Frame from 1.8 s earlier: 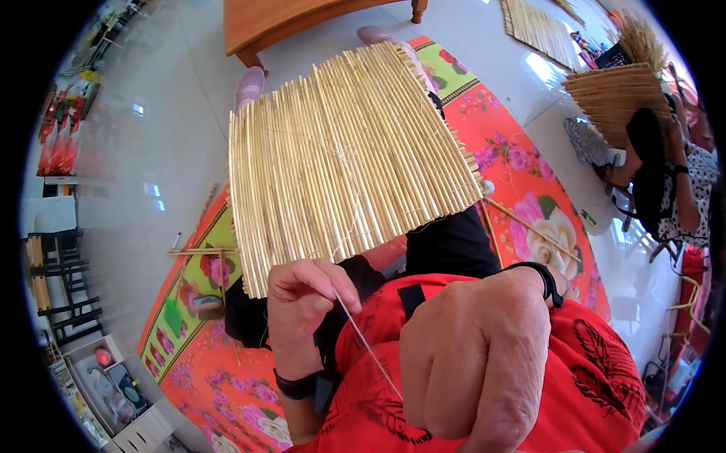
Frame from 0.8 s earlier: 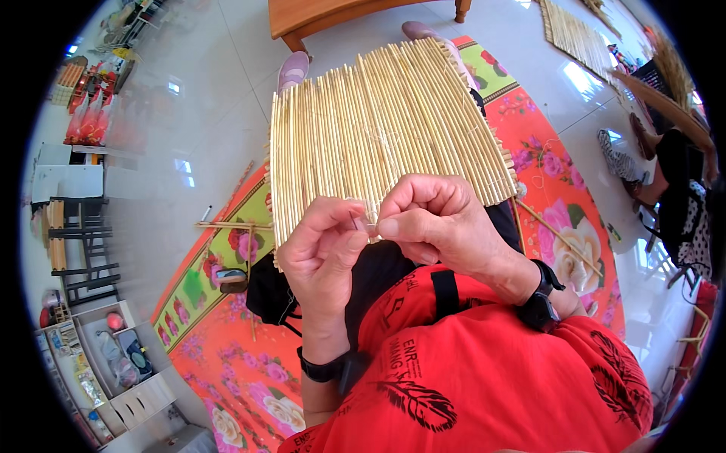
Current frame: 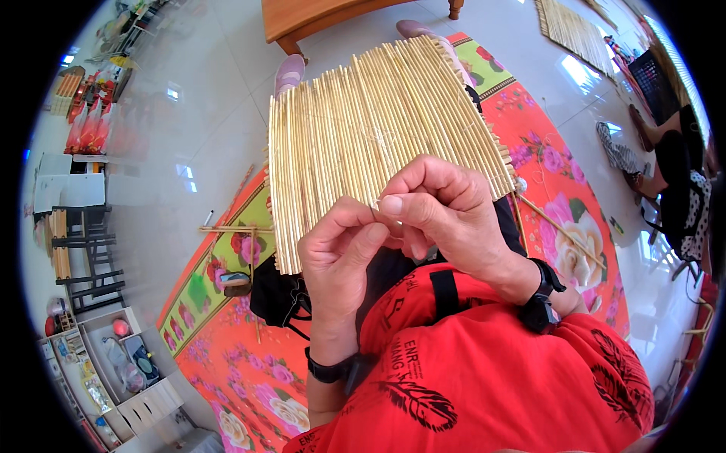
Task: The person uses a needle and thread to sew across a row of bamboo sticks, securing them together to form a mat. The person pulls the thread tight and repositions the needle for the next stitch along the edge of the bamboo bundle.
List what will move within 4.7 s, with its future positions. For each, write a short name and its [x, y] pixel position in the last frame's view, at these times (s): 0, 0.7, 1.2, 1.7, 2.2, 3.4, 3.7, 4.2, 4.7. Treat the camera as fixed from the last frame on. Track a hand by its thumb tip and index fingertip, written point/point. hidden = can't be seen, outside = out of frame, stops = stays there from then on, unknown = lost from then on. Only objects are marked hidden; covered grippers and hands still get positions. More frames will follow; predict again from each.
white thread: [378, 205] [385, 209] [385, 216] [384, 222] [382, 223] [381, 222] [379, 220] [395, 236] [425, 265]
left hand: [376, 223]/[378, 221] [384, 227]/[387, 215] [382, 233]/[383, 217] [387, 232]/[388, 219] [387, 233]/[387, 224] [389, 236]/[388, 221] [387, 234]/[388, 222] [403, 287]/[405, 280] [308, 249]/[310, 245]
right hand: [390, 199]/[391, 208] [394, 217]/[400, 214] [393, 218]/[398, 215] [394, 220]/[400, 217] [392, 221]/[398, 220] [392, 222]/[396, 219] [391, 220]/[391, 216] [485, 358]/[461, 361] [552, 438]/[497, 410]

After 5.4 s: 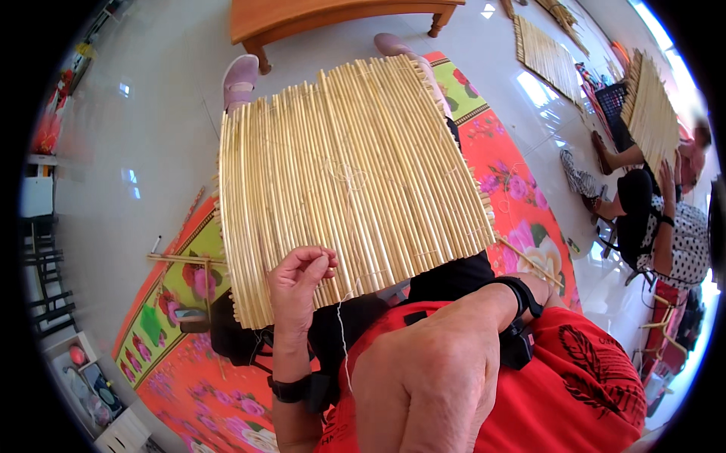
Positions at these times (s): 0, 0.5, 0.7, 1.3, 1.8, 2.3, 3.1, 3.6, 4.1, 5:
sewing needle: hidden hidden [314, 271] [379, 288] [390, 278] [401, 278] stops
white thread: [343, 340] [329, 335] [354, 277] [385, 289] [409, 264] [409, 263] [407, 278] stops
left hand: [322, 258]/[325, 254] [303, 265]/[304, 258] [331, 285]/[322, 266] [385, 292]/[375, 284] [396, 291]/[395, 283] [407, 294]/[410, 274] [395, 288]/[396, 276] stops
right hand: outside [372, 364]/[363, 371] [368, 268]/[367, 271] [398, 287]/[400, 292] [423, 264]/[419, 271] [419, 266]/[418, 271] [420, 286]/[428, 291] [418, 285]/[426, 291] [417, 285]/[425, 291] [413, 288]/[416, 286]

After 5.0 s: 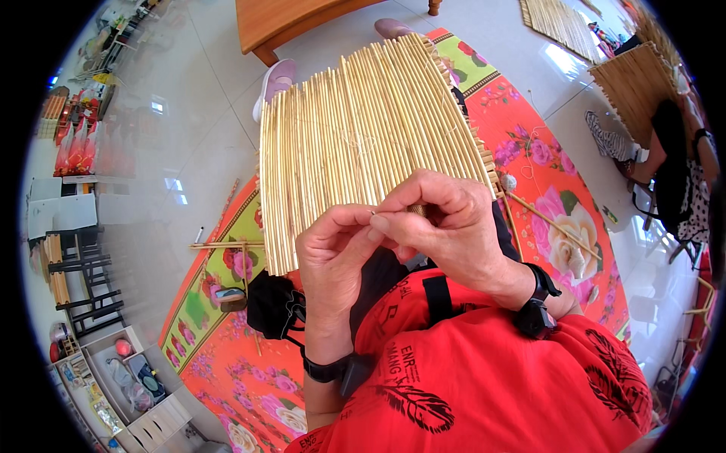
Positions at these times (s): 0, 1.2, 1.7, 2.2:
sewing needle: [372, 214] [428, 222] hidden hidden
white thread: [374, 212] [382, 214] [455, 186] [400, 183]
left hand: [376, 226]/[375, 214] [301, 201]/[307, 199] [312, 222]/[317, 220] [271, 188]/[279, 195]
right hand: [381, 219]/[384, 217] [452, 250]/[430, 216] [532, 153]/[521, 155] [428, 215]/[427, 222]

